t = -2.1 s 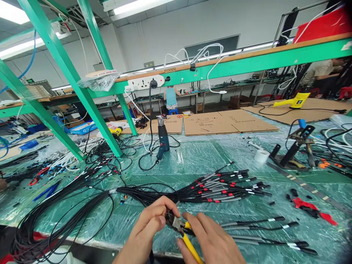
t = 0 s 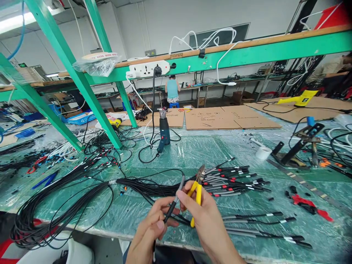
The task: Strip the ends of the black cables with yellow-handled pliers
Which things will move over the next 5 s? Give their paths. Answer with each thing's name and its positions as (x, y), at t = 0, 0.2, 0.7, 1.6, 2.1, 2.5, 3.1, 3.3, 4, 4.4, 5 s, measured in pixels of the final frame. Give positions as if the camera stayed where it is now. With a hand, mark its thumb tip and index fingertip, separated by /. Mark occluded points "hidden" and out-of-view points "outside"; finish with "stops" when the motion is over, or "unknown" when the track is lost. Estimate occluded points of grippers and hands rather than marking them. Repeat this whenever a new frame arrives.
yellow-handled pliers: (197, 188) (197, 188) (201, 188) (197, 192) (186, 204) (185, 220) (185, 227) (183, 223) (186, 222) (184, 227) (181, 220)
black cable with gray sleeve: (171, 210) (171, 210) (176, 213) (172, 208) (166, 205) (166, 209) (168, 209) (168, 206) (169, 209) (168, 209) (163, 203)
left hand: (164, 217)/(178, 205) (165, 218)/(178, 208) (172, 223)/(174, 249) (164, 209)/(169, 216) (160, 205)/(169, 208) (162, 207)/(170, 215) (164, 208)/(172, 218) (164, 206)/(175, 205) (168, 209)/(179, 208) (166, 208)/(178, 208) (158, 196)/(170, 197)
right hand: (179, 190)/(184, 191) (178, 189)/(183, 190) (182, 190)/(186, 189) (182, 193)/(185, 196) (178, 210)/(178, 202) (191, 229)/(180, 204) (178, 245)/(173, 249) (175, 239)/(177, 243) (188, 232)/(184, 228) (178, 246)/(176, 249) (185, 229)/(179, 204)

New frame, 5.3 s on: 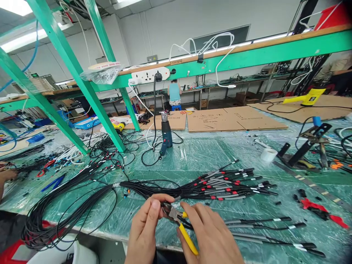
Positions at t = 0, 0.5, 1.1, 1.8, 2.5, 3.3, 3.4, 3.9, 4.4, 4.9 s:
yellow-handled pliers: (181, 221) (181, 221) (183, 222) (184, 228) (186, 227) (182, 228) (181, 227) (183, 220) stops
left hand: (160, 200)/(171, 200) (160, 203)/(170, 201) (163, 203)/(173, 204) (165, 203)/(176, 209) (167, 206)/(179, 210) (164, 199)/(176, 204) (164, 199)/(175, 204) (162, 200)/(175, 205) (164, 201)/(175, 207) (166, 200)/(178, 207)
right hand: (187, 230)/(180, 206) (187, 230)/(180, 205) (185, 229)/(179, 209) (177, 240)/(176, 238) (178, 240)/(180, 243) (174, 237)/(170, 237) (174, 241)/(174, 239) (188, 228)/(182, 204) (197, 225)/(185, 199) (193, 229)/(182, 205)

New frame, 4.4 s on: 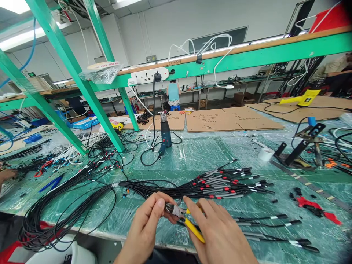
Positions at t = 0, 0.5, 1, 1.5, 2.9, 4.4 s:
yellow-handled pliers: (185, 217) (185, 218) (186, 226) (185, 222) (188, 225) (180, 227)
left hand: (164, 200)/(175, 206) (166, 199)/(178, 206) (167, 200)/(179, 205) (165, 198)/(177, 205) (166, 203)/(176, 215) (163, 194)/(168, 207)
right hand: (196, 223)/(184, 198) (192, 227)/(182, 204) (178, 236)/(176, 238) (183, 232)/(180, 225) (190, 237)/(181, 221) (171, 241)/(168, 245)

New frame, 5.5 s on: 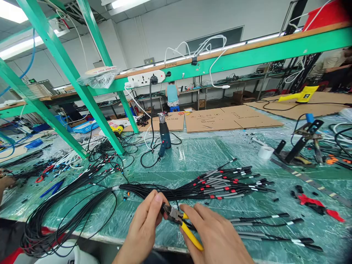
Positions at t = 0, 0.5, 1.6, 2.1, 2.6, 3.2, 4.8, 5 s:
yellow-handled pliers: (183, 220) (182, 220) (184, 226) (183, 224) (180, 233) (180, 228) (182, 220) (184, 217)
left hand: (162, 195)/(168, 211) (162, 195)/(168, 210) (164, 195)/(171, 211) (164, 195)/(171, 212) (162, 193)/(169, 213) (164, 195)/(170, 213) (159, 202)/(167, 211) (164, 201)/(170, 212)
right hand: (190, 233)/(178, 209) (188, 228)/(179, 204) (181, 236)/(179, 240) (179, 235)/(179, 232) (173, 249)/(169, 258) (170, 244)/(170, 249) (179, 231)/(175, 210) (184, 222)/(180, 199)

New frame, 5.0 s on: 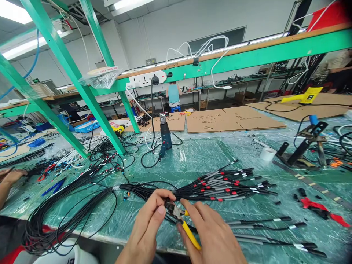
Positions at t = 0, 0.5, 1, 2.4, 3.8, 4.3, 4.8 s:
yellow-handled pliers: (184, 219) (187, 219) (187, 223) (195, 191) (186, 222) (189, 221) (190, 220)
black cable with gray sleeve: (168, 205) (170, 203) (169, 205) (179, 220) (167, 212) stops
left hand: (164, 203)/(170, 214) (166, 207)/(175, 213) (165, 206)/(171, 216) (179, 229)/(186, 244) (161, 211)/(170, 220) (163, 214)/(170, 217) (163, 215)/(169, 231)
right hand: (184, 224)/(180, 201) (191, 224)/(183, 201) (183, 231)/(179, 210) (179, 195)/(182, 194) (194, 226)/(183, 203) (200, 225)/(184, 197) (202, 221)/(185, 195)

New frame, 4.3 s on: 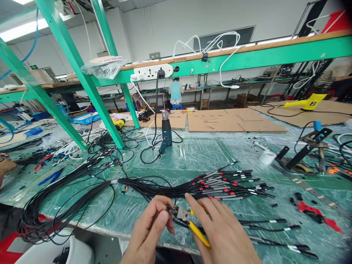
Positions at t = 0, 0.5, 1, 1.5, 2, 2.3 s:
yellow-handled pliers: (190, 219) (191, 218) (188, 219) (187, 226) (189, 224) (190, 223)
left hand: (165, 211)/(171, 214) (164, 211)/(169, 228) (164, 208)/(170, 222) (166, 208)/(170, 223) (164, 208)/(168, 221) (165, 210)/(168, 225)
right hand: (201, 223)/(186, 195) (203, 219)/(187, 193) (190, 224)/(184, 199) (179, 238)/(180, 251) (191, 230)/(183, 203) (195, 229)/(188, 199)

